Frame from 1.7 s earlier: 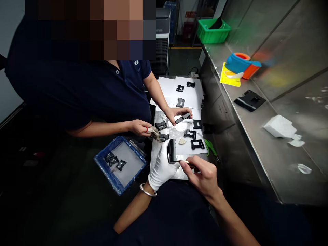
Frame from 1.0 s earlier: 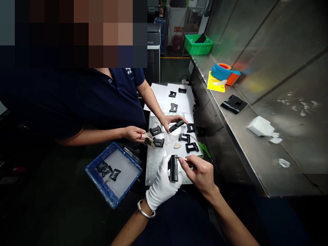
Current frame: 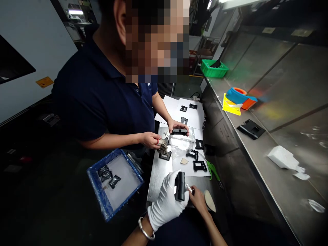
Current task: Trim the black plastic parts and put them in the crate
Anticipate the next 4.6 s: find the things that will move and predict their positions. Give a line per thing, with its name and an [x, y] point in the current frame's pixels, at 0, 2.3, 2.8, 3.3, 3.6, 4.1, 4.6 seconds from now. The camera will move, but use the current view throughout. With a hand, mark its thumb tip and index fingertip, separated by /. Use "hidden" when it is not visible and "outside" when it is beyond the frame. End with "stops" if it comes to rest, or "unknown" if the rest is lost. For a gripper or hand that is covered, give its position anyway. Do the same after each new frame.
black plastic part: [180, 186] hidden [189, 178] [186, 176] [187, 177] [190, 180] [191, 182]
trimming knife: [190, 189] hidden [207, 191] [209, 177] [210, 178] [227, 186] [227, 190]

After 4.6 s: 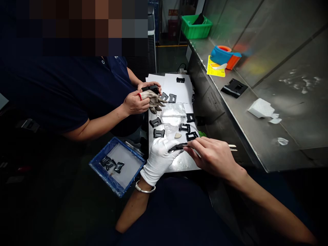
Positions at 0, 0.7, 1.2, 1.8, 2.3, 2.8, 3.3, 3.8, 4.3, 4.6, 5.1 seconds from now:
black plastic part: [178, 147] [178, 146] [182, 149] [182, 149] [182, 149] [182, 151] [183, 153] [184, 154] [185, 157] [184, 159] [178, 158]
trimming knife: [209, 145] [208, 146] [201, 148] [203, 146] [203, 152] [205, 152] [205, 154] [205, 154] [206, 156] [203, 159] [195, 159]
left hand: [184, 148]/[180, 143] [183, 148]/[180, 143] [186, 151]/[183, 143] [188, 153]/[184, 145] [183, 149]/[183, 152] [171, 143]/[179, 150] [180, 148]/[182, 154] [180, 150]/[182, 157] [185, 155]/[185, 162] [182, 158]/[184, 163] [177, 157]/[178, 161]
right hand: [186, 148]/[191, 148] [192, 147]/[194, 146] [187, 153]/[191, 145] [194, 148]/[193, 144] [189, 151]/[188, 151] [189, 154]/[189, 153] [189, 156]/[190, 155] [189, 156]/[190, 155] [190, 157]/[190, 158] [188, 159]/[189, 161] [182, 158]/[182, 161]

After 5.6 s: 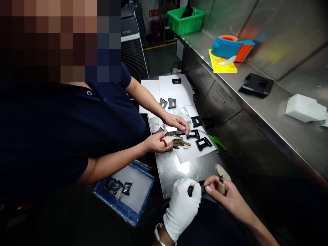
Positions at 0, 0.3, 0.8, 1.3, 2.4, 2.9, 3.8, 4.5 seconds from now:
black plastic part: [199, 188] [198, 187] [186, 188] [184, 189] [185, 189] [193, 191] [202, 190] [207, 193]
trimming knife: [221, 185] [220, 183] [212, 154] [193, 145] [209, 171] [218, 185] [229, 189] [235, 193]
left hand: [197, 185]/[199, 193] [197, 185]/[199, 191] [185, 184]/[188, 191] [184, 186]/[185, 194] [184, 185]/[187, 191] [194, 189]/[196, 197] [201, 187]/[202, 197] [208, 191]/[212, 199]
right hand: [206, 187]/[205, 189] [205, 186]/[205, 188] [198, 152]/[200, 148] [183, 143]/[183, 139] [194, 170]/[192, 170] [203, 187]/[199, 184] [212, 188]/[208, 184] [216, 190]/[212, 184]

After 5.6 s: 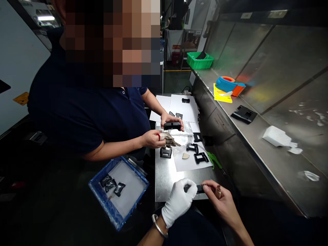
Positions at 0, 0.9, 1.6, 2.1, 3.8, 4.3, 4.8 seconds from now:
black plastic part: [196, 189] [195, 189] [195, 188] [195, 187] [210, 184] [222, 195] [220, 199]
trimming knife: [218, 192] [218, 192] [219, 193] [219, 191] [242, 196] [258, 213] [256, 216]
right hand: [203, 187]/[201, 185] [203, 186]/[201, 186] [204, 188]/[201, 187] [204, 186]/[201, 185] [224, 185]/[219, 183] [237, 197]/[229, 195] [234, 201]/[227, 199]

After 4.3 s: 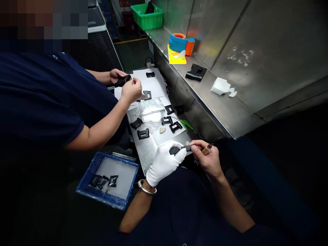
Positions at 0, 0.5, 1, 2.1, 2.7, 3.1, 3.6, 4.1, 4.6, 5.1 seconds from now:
black plastic part: [182, 149] [181, 152] [180, 152] [174, 143] [175, 144] [173, 144] [173, 150] [169, 144] [170, 144] [172, 146]
trimming knife: [206, 150] [205, 153] [203, 153] [197, 143] [198, 138] [197, 140] [191, 146] [190, 144] [182, 151] [192, 136]
left hand: [184, 148]/[185, 149] [171, 140]/[178, 147] [176, 148]/[175, 143] [164, 135]/[166, 133] [164, 136]/[165, 131] [174, 140]/[168, 132] [180, 150]/[179, 146] [171, 149]/[172, 148] [174, 152]/[172, 151] [171, 154]/[170, 155]
right hand: [192, 146]/[189, 146] [190, 149]/[187, 150] [188, 149]/[186, 149] [182, 140]/[181, 142] [185, 136]/[182, 138] [183, 138]/[181, 140] [177, 148]/[176, 148] [184, 142]/[182, 146] [176, 151]/[177, 152] [183, 134]/[182, 138]

